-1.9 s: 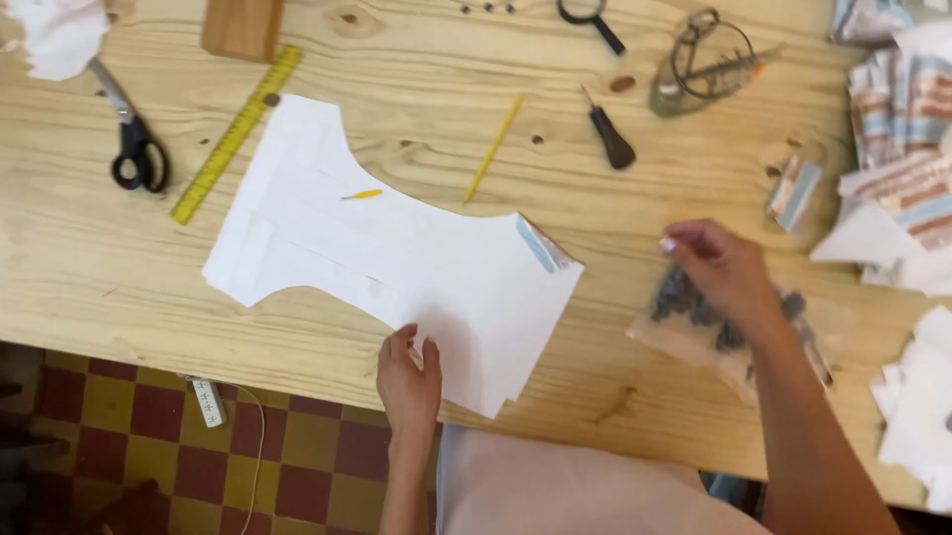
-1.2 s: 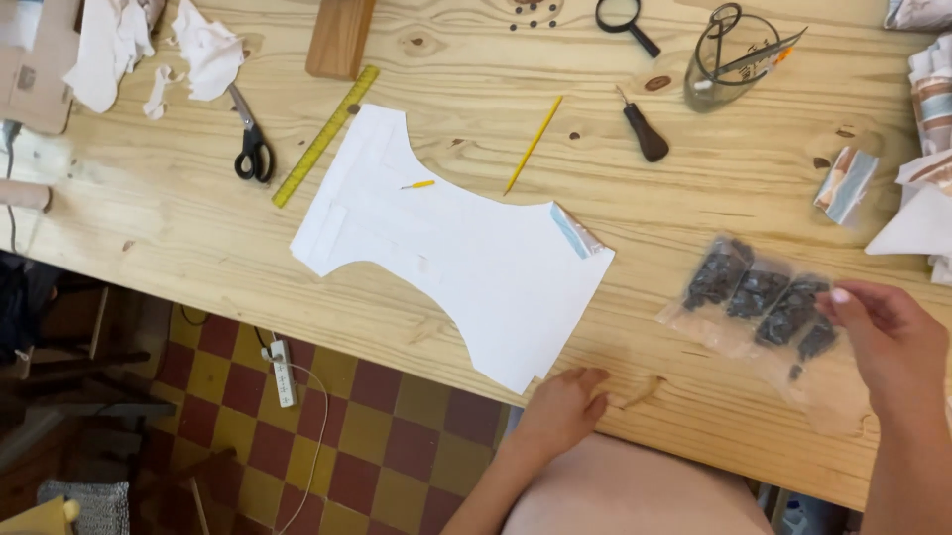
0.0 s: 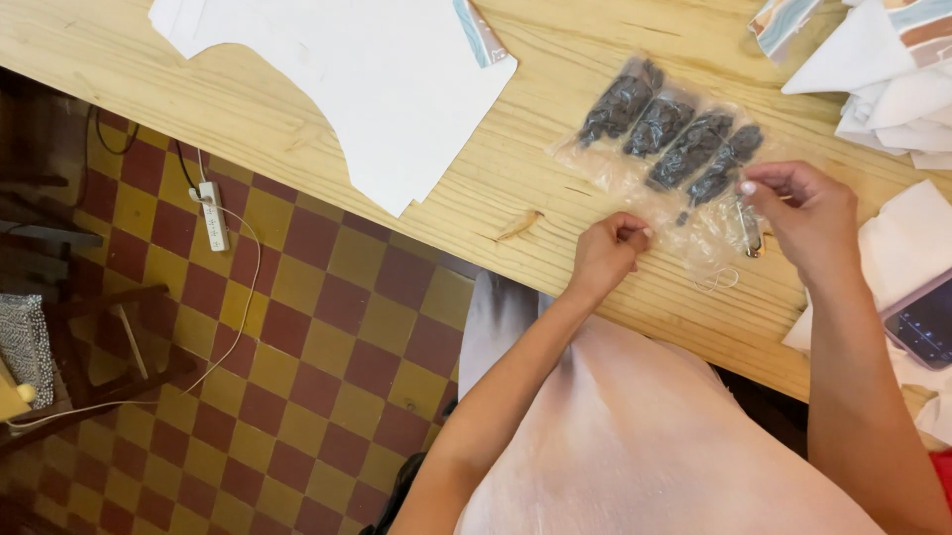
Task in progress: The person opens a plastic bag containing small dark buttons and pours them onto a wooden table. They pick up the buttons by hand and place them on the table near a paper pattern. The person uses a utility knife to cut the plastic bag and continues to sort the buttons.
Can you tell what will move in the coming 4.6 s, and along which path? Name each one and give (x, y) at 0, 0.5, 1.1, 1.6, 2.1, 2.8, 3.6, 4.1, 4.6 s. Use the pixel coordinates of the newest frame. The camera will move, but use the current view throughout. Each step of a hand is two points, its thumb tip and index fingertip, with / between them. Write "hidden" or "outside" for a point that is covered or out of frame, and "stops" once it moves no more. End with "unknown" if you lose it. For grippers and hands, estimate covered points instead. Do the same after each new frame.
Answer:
clear plastic bag of dark buttons: (677, 152) (681, 146) (681, 148) (684, 142) (684, 144) (680, 140) (680, 142) (680, 145) (602, 106)
left hand: (647, 232)/(650, 235) (666, 252)/(686, 237) (652, 247)/(663, 245) (667, 238)/(707, 190) (676, 231)/(717, 198) (678, 238)/(713, 181) (702, 235)/(716, 178) (668, 265)/(682, 217) (560, 189)/(578, 159)
right hand: (748, 187)/(748, 174) (691, 226)/(692, 214) (748, 185)/(744, 176) (746, 161)/(742, 128) (747, 162)/(744, 130) (746, 161)/(742, 130) (744, 161)/(741, 131) (744, 156)/(741, 128) (656, 137)/(662, 114)

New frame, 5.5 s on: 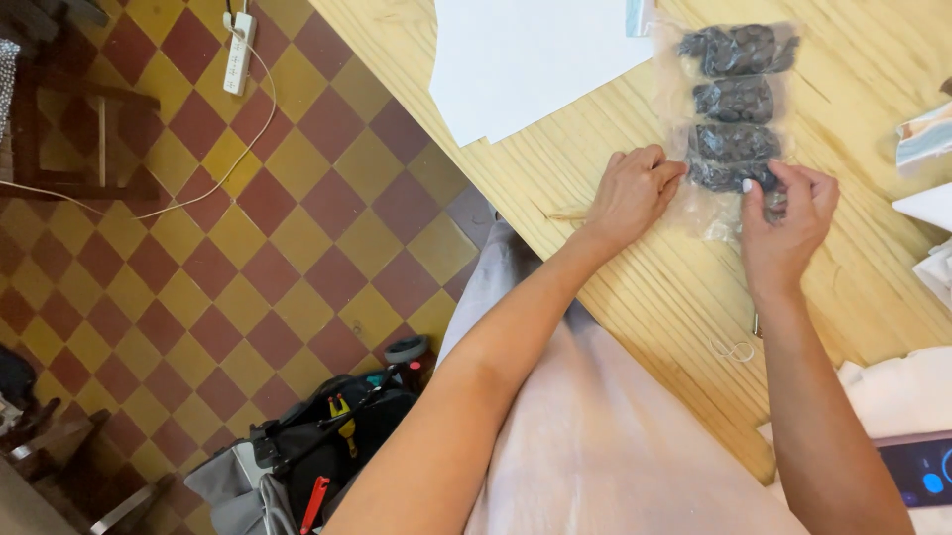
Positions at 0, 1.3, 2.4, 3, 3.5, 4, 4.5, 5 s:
left hand: (680, 176)/(683, 169) (693, 185)/(698, 189) (690, 192)/(699, 180) (702, 193)/(700, 196) (691, 192)/(690, 186) (750, 204)/(761, 193) (679, 190)/(672, 201) (653, 200)/(684, 194)
right hand: (757, 186)/(773, 161) (757, 185)/(769, 161) (757, 186)/(771, 161) (721, 189)/(767, 162) (722, 191)/(767, 163) (817, 163)/(788, 161) (768, 172)/(766, 153) (757, 182)/(763, 153)

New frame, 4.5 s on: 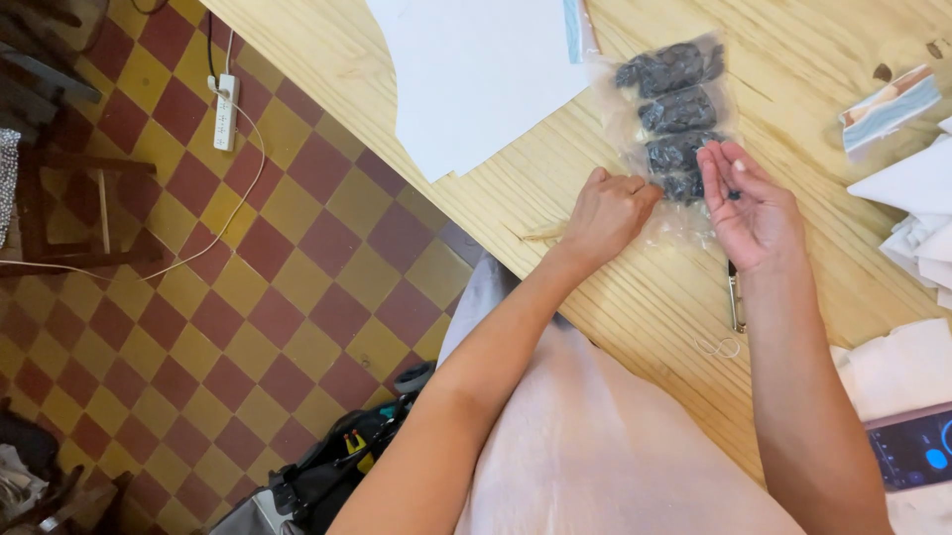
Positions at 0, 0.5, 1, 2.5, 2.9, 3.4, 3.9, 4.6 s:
handful of small dark buttons: (733, 195) (734, 199) (732, 202) hidden hidden (711, 207) (711, 208) (721, 210)
left hand: (650, 194)/(646, 206) (628, 206)/(657, 197) (647, 203)/(679, 175) (677, 185)/(675, 189) (679, 187)/(681, 187) (660, 191)/(661, 181) (640, 207)/(638, 202) (631, 207)/(637, 201)
right hand: (732, 168)/(728, 149) (723, 178)/(725, 150) (722, 180)/(723, 155) (713, 195)/(721, 166) (715, 191)/(721, 167) (740, 164)/(705, 158) (748, 167)/(705, 158) (768, 175)/(717, 166)

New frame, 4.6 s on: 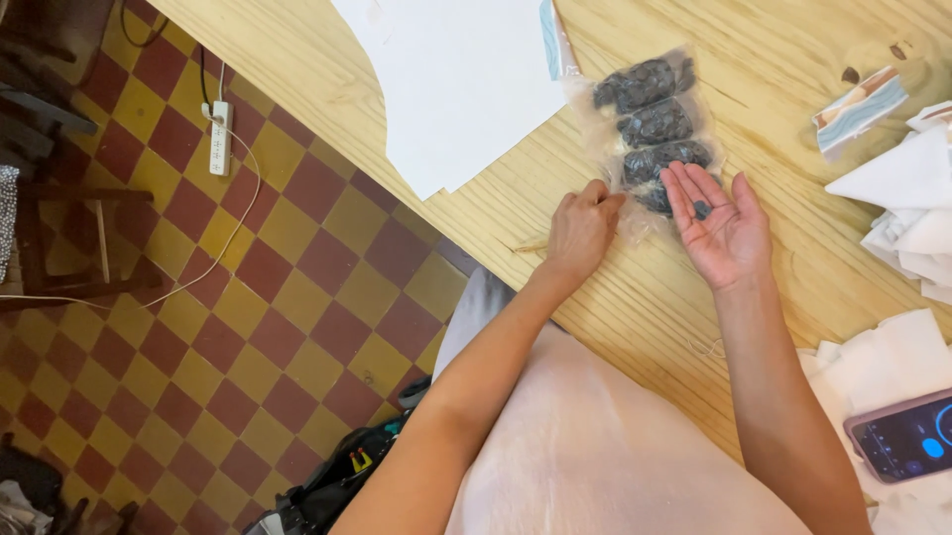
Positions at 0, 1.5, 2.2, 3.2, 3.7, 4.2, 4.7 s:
handful of small dark buttons: (701, 210) (695, 206) (691, 212) (709, 209) (707, 210) (728, 219) hidden
left hand: (615, 211)/(620, 205) (624, 198)/(623, 194) (626, 189)/(621, 185) (640, 201)/(636, 198) (652, 212)/(652, 202) (651, 193)/(641, 199) (636, 218)/(631, 215)
right hand: (743, 173)/(694, 167) (721, 170)/(688, 165) (712, 176)/(677, 174) (719, 169)/(689, 166) (719, 170)/(690, 167) (732, 172)/(730, 181) (738, 181)/(707, 194)

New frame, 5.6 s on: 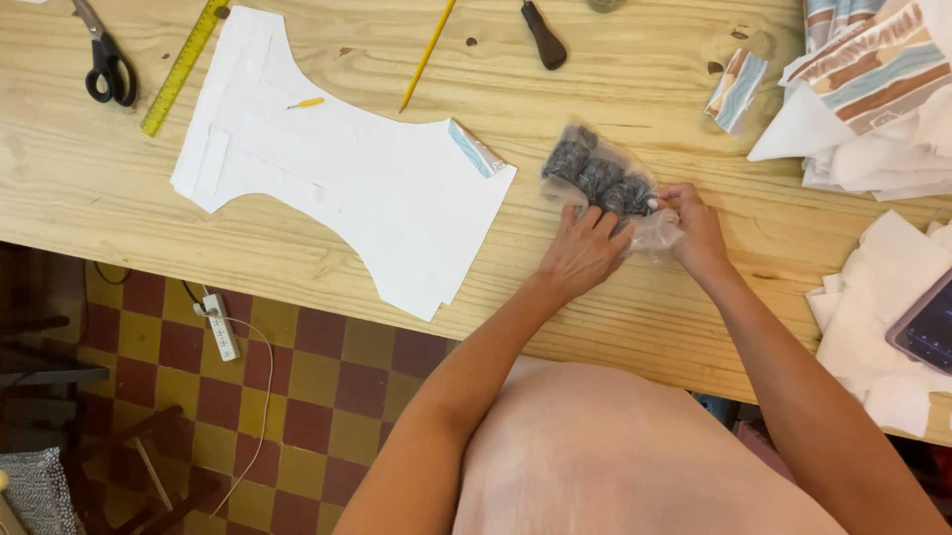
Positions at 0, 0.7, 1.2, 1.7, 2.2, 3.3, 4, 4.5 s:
left hand: (625, 247)/(634, 224) (613, 267)/(614, 246) (625, 273)/(628, 239) (615, 289)/(611, 267) (603, 263)/(610, 265) (657, 234)/(659, 233) (657, 221)/(655, 225) (644, 197)/(657, 198)
right hand: (651, 204)/(656, 197) (670, 167)/(674, 166) (670, 168)/(673, 168) (671, 165)/(675, 164) (678, 158)/(677, 159) (671, 195)/(644, 187) (666, 198)/(644, 191) (670, 193)/(638, 184)

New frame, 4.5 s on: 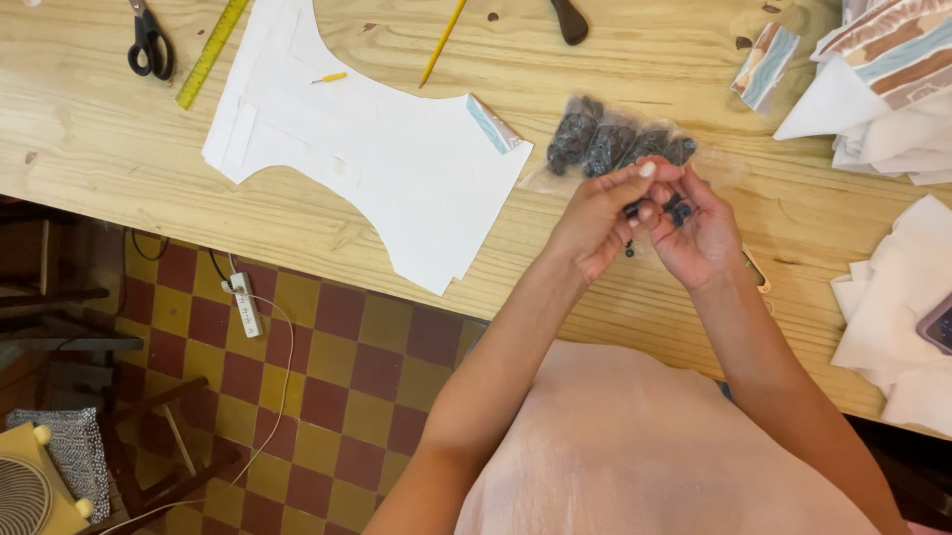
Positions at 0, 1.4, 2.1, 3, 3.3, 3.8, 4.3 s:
handful of small dark buttons: (678, 211) (681, 210) (678, 213) (719, 212) (725, 214) (730, 232) (740, 238)
left hand: (657, 167)/(671, 169) (678, 226)/(692, 184) (674, 197)/(692, 133) (611, 226)/(623, 237) (613, 251)/(619, 241) (626, 260)/(620, 251) (637, 241)/(634, 244)
right hand: (686, 167)/(654, 159) (681, 174)/(653, 163) (677, 163)/(651, 161) (731, 174)/(703, 165) (737, 175)/(709, 166) (731, 195)/(723, 193) (740, 201)/(731, 200)

